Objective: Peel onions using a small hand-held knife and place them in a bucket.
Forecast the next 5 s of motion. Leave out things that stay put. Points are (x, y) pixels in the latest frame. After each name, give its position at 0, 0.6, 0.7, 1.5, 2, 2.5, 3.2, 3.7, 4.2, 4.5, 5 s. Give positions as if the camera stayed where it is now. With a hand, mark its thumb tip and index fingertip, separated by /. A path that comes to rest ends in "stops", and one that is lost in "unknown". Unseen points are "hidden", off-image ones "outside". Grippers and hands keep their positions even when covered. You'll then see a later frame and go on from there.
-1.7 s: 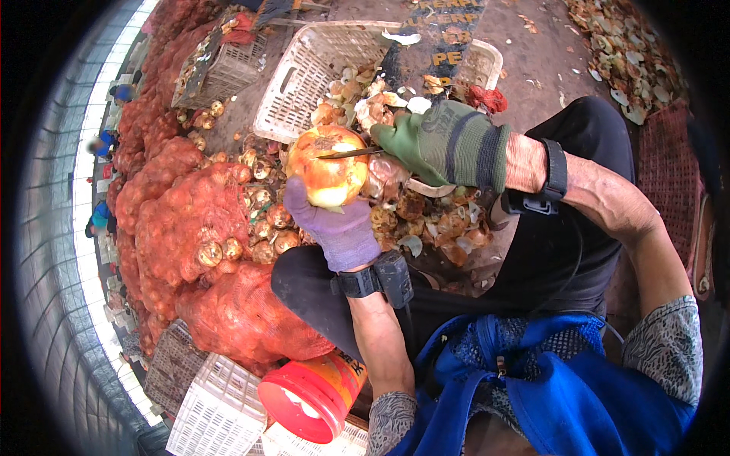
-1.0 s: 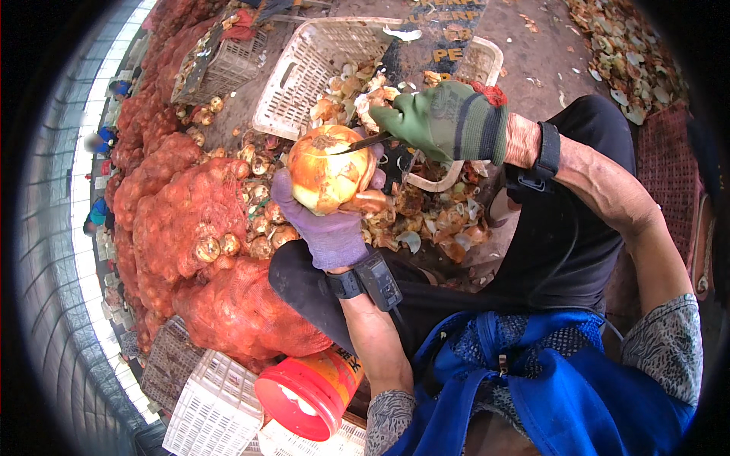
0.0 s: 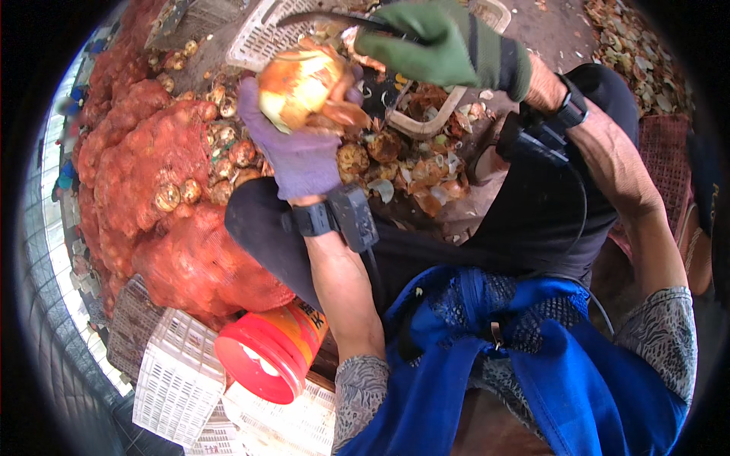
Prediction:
large yellow onion: (301, 89) (336, 95) (330, 101) (347, 81) (341, 73) (323, 76) (291, 96) (303, 86) (341, 84) (350, 77) (366, 72)
small curved knife: (356, 21) (342, 45) (336, 34) outside outside outside (360, 59) (355, 67) (363, 29) (376, 23) (358, 17)
left hand: (242, 91)/(310, 54) (284, 83)/(326, 58) (269, 96)/(335, 63) (329, 75)/(310, 58) (392, 90)/(313, 48) (364, 81)/(293, 52) (303, 96)/(262, 78) (298, 86)/(285, 62) (359, 89)/(312, 56) (375, 89)/(319, 51) (403, 102)/(309, 32)
right hand: (364, 59)/(372, 54) (355, 64)/(353, 47) (341, 52)/(337, 57) (363, 22)/(341, 29) (350, 34)/(323, 36) outside (404, 55)/(398, 46) (394, 59)/(378, 40) (395, 37)/(389, 24) (394, 33)/(399, 30) (382, 10)/(364, 42)

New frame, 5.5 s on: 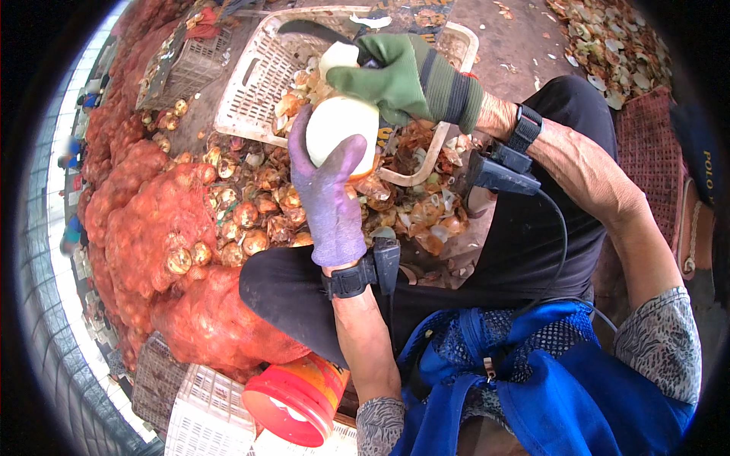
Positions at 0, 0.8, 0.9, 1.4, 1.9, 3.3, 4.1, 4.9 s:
large yellow onion: (343, 135) (285, 161) (299, 144) (330, 117) (313, 128) (319, 148) (296, 158) (311, 151)
small curved knife: (342, 41) (324, 67) (332, 67) (338, 58) (337, 57) (365, 134) (333, 149) (333, 104)
left hand: (357, 140)/(311, 107) (247, 184)/(278, 118) (255, 177)/(277, 121) (354, 140)/(244, 107) (344, 129)/(261, 114) (345, 146)/(286, 136) (251, 163)/(281, 132) (293, 155)/(293, 126)
right hand: (327, 67)/(344, 78) (327, 75)/(342, 69) (324, 87)/(345, 91) (359, 55)/(333, 102) (326, 80)/(322, 82) (384, 147)/(387, 136) (377, 128)/(342, 112) (353, 113)/(351, 103)

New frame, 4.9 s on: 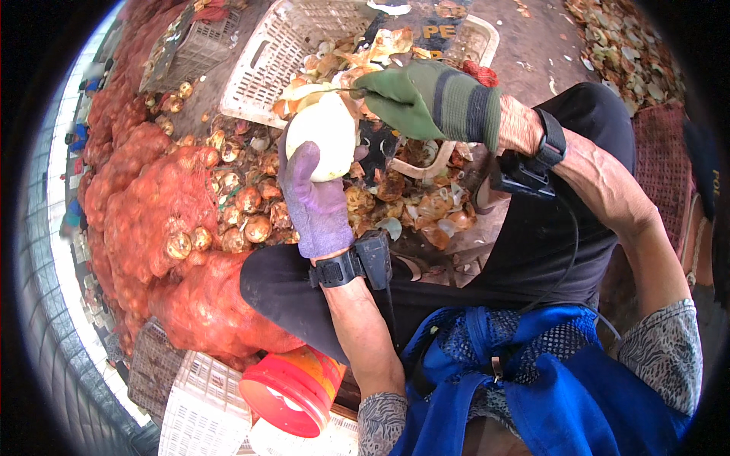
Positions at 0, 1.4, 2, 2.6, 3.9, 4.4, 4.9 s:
large yellow onion: (322, 138) (309, 126) (331, 129) (288, 143) (195, 320) (283, 422) hidden
small curved knife: (348, 90) (366, 99) (343, 59) (364, 5) (276, 105) hidden hidden
left hand: (304, 142)/(303, 112) (250, 159)/(298, 83) (354, 137)/(285, 95) (237, 173)/(264, 104) (176, 368)/(160, 301) (270, 428)/(269, 425) (370, 312)/(341, 311)
right hand: (369, 101)/(366, 91) (345, 75)/(345, 105) (345, 90)/(339, 52) (373, 30)/(374, 33) (323, 100)/(305, 92) (553, 131)/(539, 117) (490, 107)/(478, 88)

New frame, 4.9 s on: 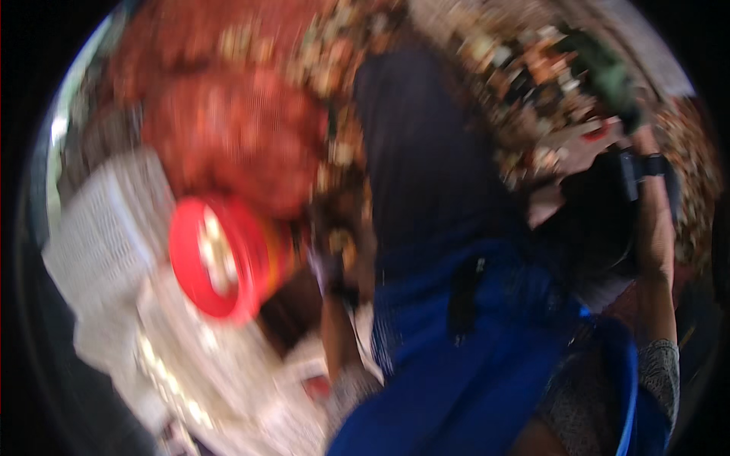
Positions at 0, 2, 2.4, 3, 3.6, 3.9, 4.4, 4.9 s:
small curved knife: hidden hidden hidden (516, 48) (500, 89) (488, 93) (506, 80) (506, 91)
large yellow onion: (340, 244) (484, 114) (461, 89) (460, 66) (457, 50) (453, 51) (461, 53) (464, 53)
left hand: (349, 285)/(321, 270) (511, 121)/(489, 86) (464, 72)/(455, 58) (428, 41)/(456, 42) (455, 43)/(445, 24) (453, 46)/(436, 22) (469, 54)/(441, 20) (468, 52)/(438, 19)

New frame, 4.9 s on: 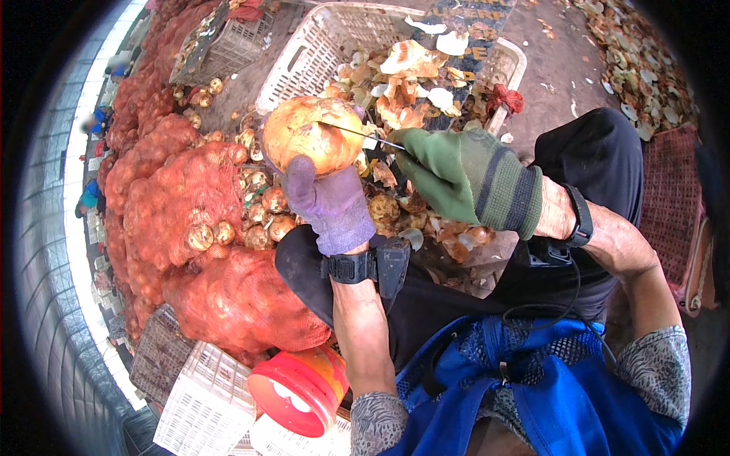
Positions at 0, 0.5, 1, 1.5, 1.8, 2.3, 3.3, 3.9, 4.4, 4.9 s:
small curved knife: (380, 140) (381, 137) (382, 137) (385, 122) (383, 128) (371, 119) (390, 109) (387, 58) (380, 12) (371, 56)
large yellow onion: (313, 136) (326, 140) (337, 149) (340, 137) (341, 142) (331, 142) (331, 143) (347, 155) (350, 129) (374, 140)
left hand: (301, 156)/(273, 110) (268, 152)/(309, 100) (268, 137)/(340, 104) (297, 142)/(327, 102) (275, 150)/(327, 101) (273, 159)/(299, 106) (279, 145)/(316, 100) (287, 168)/(325, 118) (380, 156)/(320, 112) (414, 168)/(335, 116)
right hand: (408, 170)/(409, 153) (423, 153)/(416, 128) (424, 141)/(416, 120) (424, 132)/(408, 107) (429, 128)/(393, 95) (400, 137)/(392, 113) (391, 133)/(386, 117) (373, 101)/(388, 117) (381, 57)/(386, 94) (365, 91)/(368, 118)

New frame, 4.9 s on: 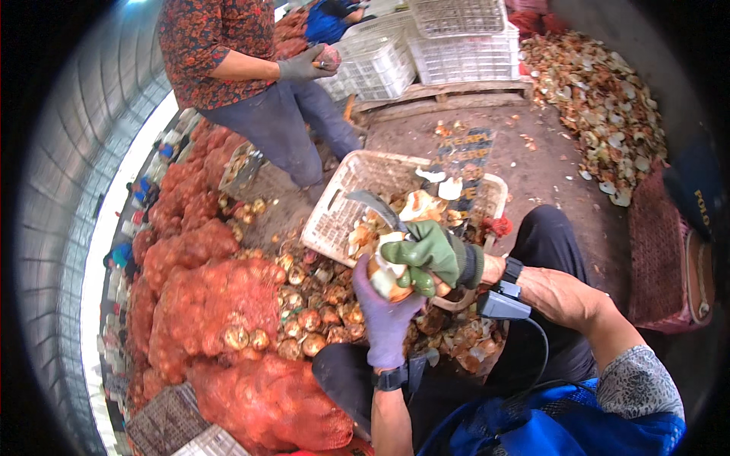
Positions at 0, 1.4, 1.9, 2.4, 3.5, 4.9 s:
small curved knife: (390, 217) hidden hidden hidden hidden (387, 282)
large yellow onion: (394, 274) (356, 288) (354, 289) (356, 291) hidden (364, 286)
left hand: (422, 291)/(367, 256) (336, 285)/(353, 264) (335, 287)/(350, 267) (376, 295)/(358, 283) (369, 292)/(341, 288) (349, 305)/(354, 257)

